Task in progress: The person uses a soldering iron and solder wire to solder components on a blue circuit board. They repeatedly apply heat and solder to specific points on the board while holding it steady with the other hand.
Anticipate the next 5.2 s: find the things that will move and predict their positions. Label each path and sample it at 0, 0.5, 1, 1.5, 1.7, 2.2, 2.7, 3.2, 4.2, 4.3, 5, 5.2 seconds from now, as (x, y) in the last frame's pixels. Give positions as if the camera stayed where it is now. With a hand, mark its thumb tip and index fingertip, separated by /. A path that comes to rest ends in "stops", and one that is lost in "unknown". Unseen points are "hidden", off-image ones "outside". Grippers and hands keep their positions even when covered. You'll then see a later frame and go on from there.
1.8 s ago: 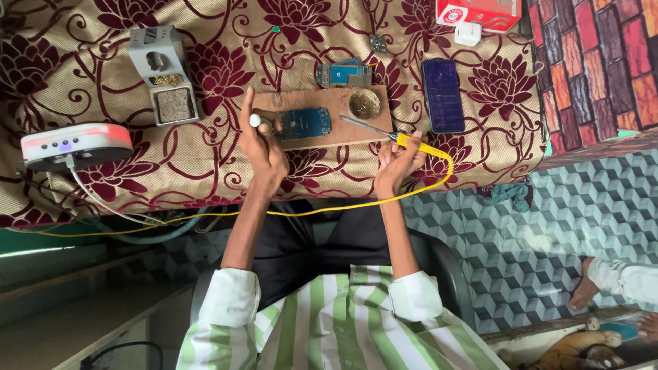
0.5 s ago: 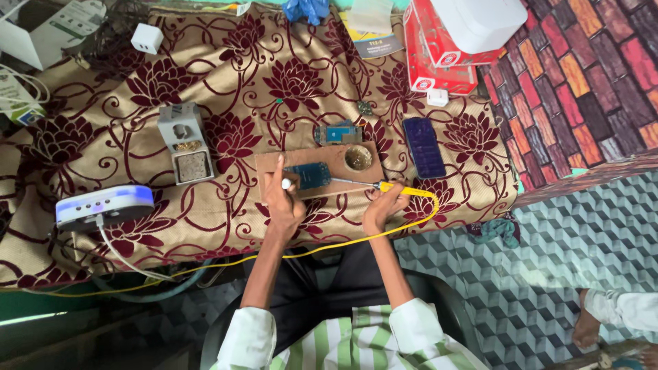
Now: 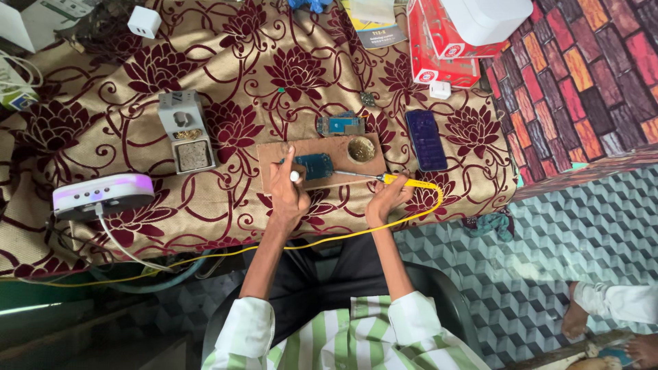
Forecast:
yellow soldering iron: (392, 179) (389, 179) (371, 169) (374, 156) (371, 161) (370, 171) (371, 176) (405, 182) (428, 193) (427, 193) (439, 200) (506, 242)
green screwdriver with white cap: (296, 177) (294, 176) (288, 177) (293, 180) (290, 176) (261, 170) (262, 159) (260, 166) (263, 175) stops
left hand: (295, 171)/(290, 148) (294, 172)/(286, 147) (291, 169)/(282, 144) (291, 172)/(286, 149) (289, 171)/(283, 147) (263, 170)/(254, 142) (264, 159)/(260, 135) (266, 167)/(257, 144) (268, 168)/(264, 155) (265, 168)/(262, 155) (269, 171)/(265, 157) (271, 172)/(267, 158)
right hand: (402, 174)/(396, 178) (403, 171)/(394, 181) (373, 158)/(377, 172) (360, 151)/(368, 160) (357, 153)/(365, 166) (360, 160)/(366, 176) (362, 163)/(367, 178) (407, 178)/(405, 182) (454, 192)/(425, 198) (449, 197)/(426, 196) (459, 205)/(449, 201) (516, 260)/(519, 244)

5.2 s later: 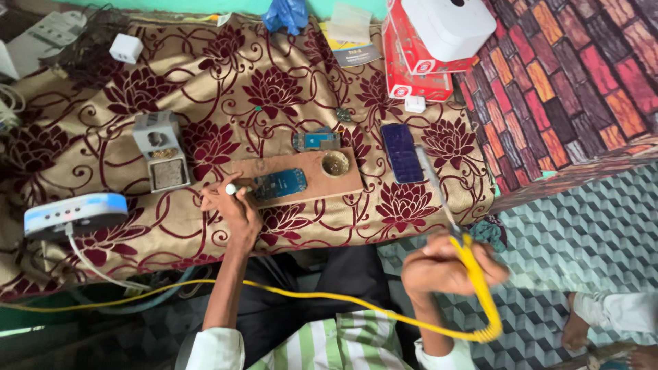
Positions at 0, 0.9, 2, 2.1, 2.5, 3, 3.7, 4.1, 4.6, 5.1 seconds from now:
yellow soldering iron: (464, 250) (446, 264) (396, 210) (378, 205) (361, 190) (357, 196) (351, 195) (356, 195) (352, 193) (342, 176)
left hand: (242, 188)/(240, 175) (248, 190)/(252, 190) (239, 188)/(244, 188) (240, 189)/(244, 190) (243, 193)/(241, 189) stops
right hand: (471, 266)/(477, 251) (441, 288)/(459, 263) (420, 211)/(402, 204) (397, 202)/(383, 200) (373, 188)/(363, 189) (372, 192)/(363, 197) (366, 188)/(357, 193) (370, 188)/(359, 192) (365, 187)/(359, 196) (346, 165)/(349, 180)

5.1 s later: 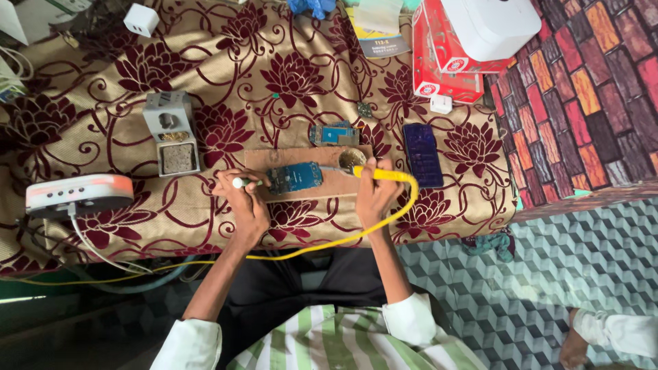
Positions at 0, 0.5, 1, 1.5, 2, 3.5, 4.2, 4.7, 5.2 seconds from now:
yellow soldering iron: (364, 173) (363, 155) (367, 171) (374, 191) (370, 192) (375, 199) (370, 195) (358, 164) (352, 163)
right hand: (369, 161)/(370, 177) (351, 145)/(360, 160) (372, 159)/(373, 174) (390, 188)/(379, 192) (384, 187)/(377, 192) (393, 193)/(382, 198) (384, 187)/(378, 198) (348, 153)/(357, 167) (339, 155)/(350, 168)

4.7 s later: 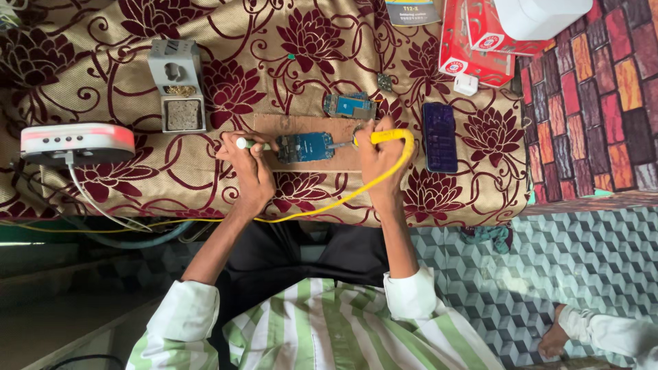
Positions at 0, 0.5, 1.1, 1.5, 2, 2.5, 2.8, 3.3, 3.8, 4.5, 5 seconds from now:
yellow soldering iron: (376, 138) (371, 137) (372, 141) (371, 144) (413, 203) (419, 215) (415, 214) (423, 216) (415, 213) (381, 187) (376, 179)
green screwdriver with white cap: (248, 144) (248, 146) (272, 175) (300, 179) (309, 101) (278, 118) (303, 152) (309, 103) (274, 132) (265, 145) (243, 147)
blue circuit board: (305, 147) (305, 147) (299, 148) (314, 151) (317, 154) (320, 154) (326, 152) (328, 145) (327, 156) (311, 154) (311, 154)
left hand: (257, 144)/(259, 142) (257, 143)/(259, 142) (269, 176)/(281, 169) (307, 179)/(312, 177) (304, 115)/(315, 108) (285, 128)/(291, 122) (300, 159)/(314, 154) (305, 116)/(317, 108) (279, 134)/(287, 131) (268, 150)/(278, 143) (245, 149)/(257, 148)
right hand: (367, 125)/(374, 141) (357, 126)/(367, 142) (370, 129)/(378, 147) (377, 139)/(374, 148) (428, 199)/(421, 206) (437, 216)/(424, 217) (434, 215)/(422, 218) (440, 217)/(429, 218) (434, 220)/(422, 210) (392, 186)/(384, 189) (387, 176)/(380, 185)

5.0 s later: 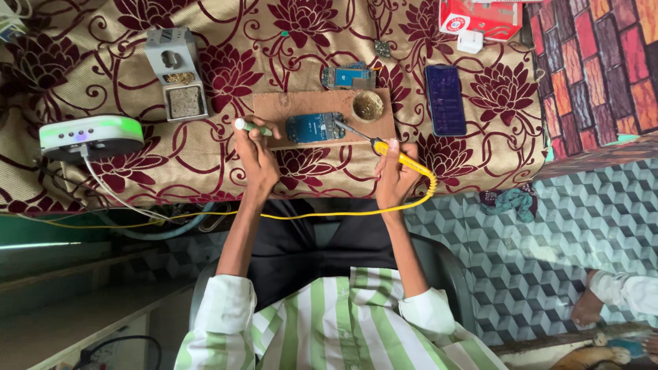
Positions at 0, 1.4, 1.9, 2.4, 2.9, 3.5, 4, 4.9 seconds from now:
yellow soldering iron: (382, 148) (412, 143) (402, 140) (398, 143) (398, 135) (388, 131) (394, 117) (388, 109)
green screwdriver with white cap: (248, 126) (264, 126) (265, 128) (262, 130) (266, 137) (270, 139) (272, 142) (269, 136)
left hand: (249, 128)/(262, 127) (270, 128)/(276, 123) (269, 127)/(276, 123) (269, 130)/(273, 127) (270, 135)/(274, 132) stops
right hand: (394, 143)/(388, 154) (420, 143)/(416, 138) (410, 138)/(405, 134) (417, 139)/(403, 142) (417, 128)/(404, 134) (404, 121)/(396, 131) (406, 104)/(397, 112) (395, 99)/(396, 109)

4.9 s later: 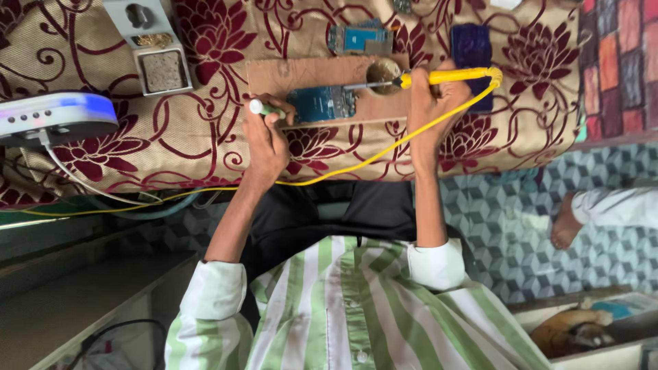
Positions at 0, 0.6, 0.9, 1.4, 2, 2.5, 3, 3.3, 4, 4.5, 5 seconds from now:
yellow soldering iron: (409, 79) (419, 129) (412, 124) (410, 101) (419, 133) (418, 134) (416, 134) (414, 135) (413, 139) stops
green screwdriver with white cap: (263, 109) (260, 113) (262, 115) (259, 113) (253, 108) (253, 109) (252, 108) (251, 108) (241, 104) stops
left hand: (270, 110)/(274, 104) (269, 114)/(272, 107) (270, 116)/(274, 109) (266, 113)/(270, 106) (257, 109)/(265, 101) (259, 111)/(266, 104) (257, 111)/(265, 103) (255, 111)/(263, 102) (244, 105)/(254, 96) (248, 104)/(256, 98) (250, 103)/(256, 99)
right hand: (420, 67)/(420, 80) (440, 121)/(428, 134) (430, 114)/(423, 133) (432, 86)/(420, 103) (440, 129)/(432, 131) (440, 130)/(429, 134) (437, 129)/(427, 134) (431, 131)/(425, 138) (429, 134)/(420, 145) stops

